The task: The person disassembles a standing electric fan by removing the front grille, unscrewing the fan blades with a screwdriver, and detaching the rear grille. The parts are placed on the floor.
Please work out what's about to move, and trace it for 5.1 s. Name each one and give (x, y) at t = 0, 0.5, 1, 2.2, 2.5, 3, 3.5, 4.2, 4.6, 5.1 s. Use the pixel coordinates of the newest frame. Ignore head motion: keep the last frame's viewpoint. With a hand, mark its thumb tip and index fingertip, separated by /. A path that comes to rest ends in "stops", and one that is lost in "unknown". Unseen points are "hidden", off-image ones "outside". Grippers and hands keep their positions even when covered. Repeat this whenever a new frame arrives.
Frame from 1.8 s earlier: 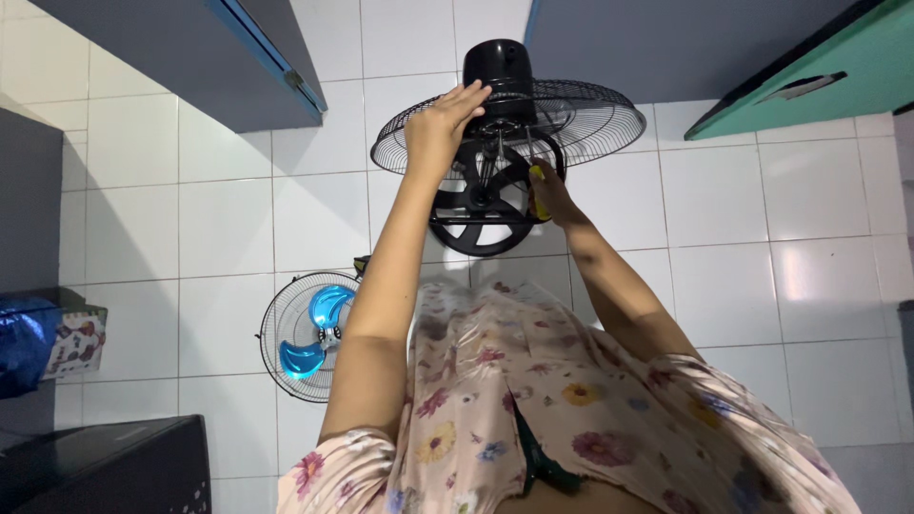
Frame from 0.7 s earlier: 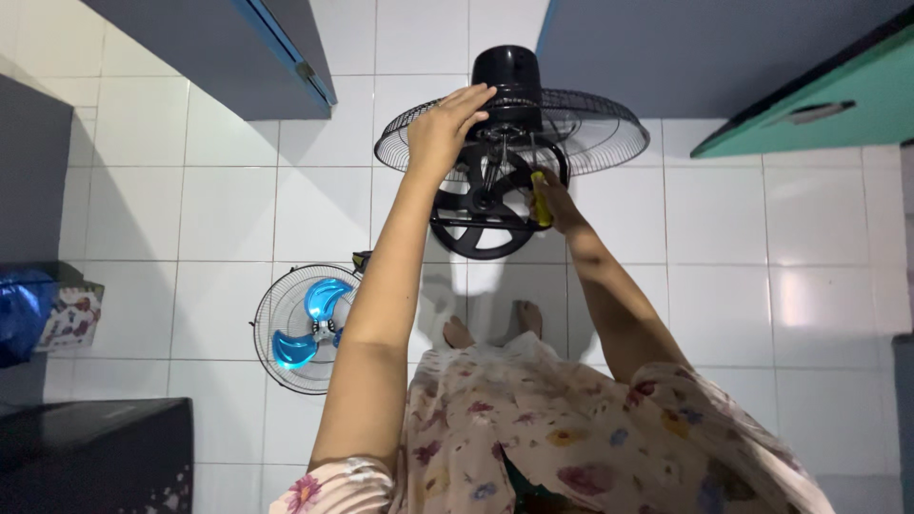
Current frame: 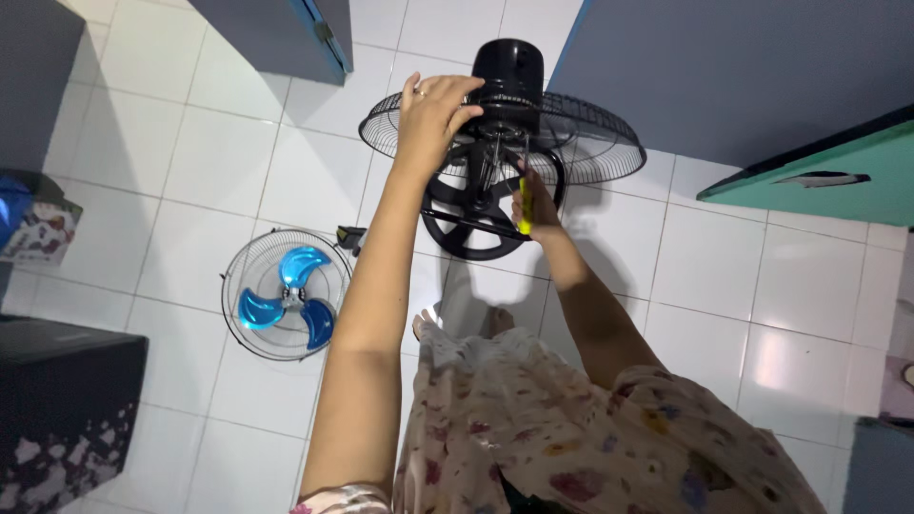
right hand: (534, 172)/(520, 166) (525, 174)/(524, 164) (540, 180)/(516, 185) (531, 180)/(519, 185) (534, 173)/(515, 182) (528, 177)/(522, 184) (532, 181)/(517, 185) (525, 182)/(516, 187) (530, 185)/(519, 187) (524, 186)/(523, 181)

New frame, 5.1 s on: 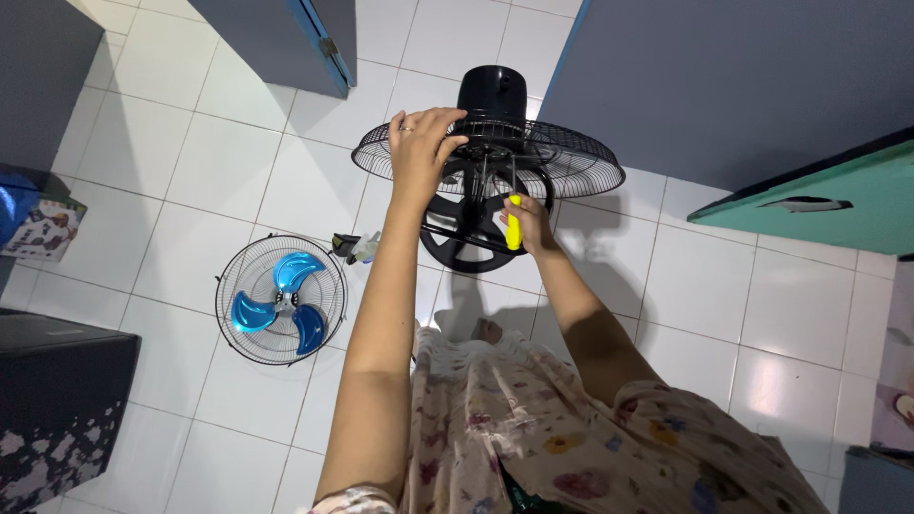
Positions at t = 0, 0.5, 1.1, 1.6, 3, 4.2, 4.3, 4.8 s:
left hand: (468, 137)/(461, 114) (469, 135)/(461, 109) (465, 167)/(460, 156) (504, 235)/(489, 225) (504, 182)/(511, 175) (510, 175)/(507, 157) stops
right hand: (507, 199)/(506, 195) (508, 196)/(505, 188) (509, 195)/(506, 188) (500, 198)/(503, 189) (506, 217)/(501, 217) (512, 211)/(506, 210) (511, 212)/(506, 211) (505, 213)/(513, 208)

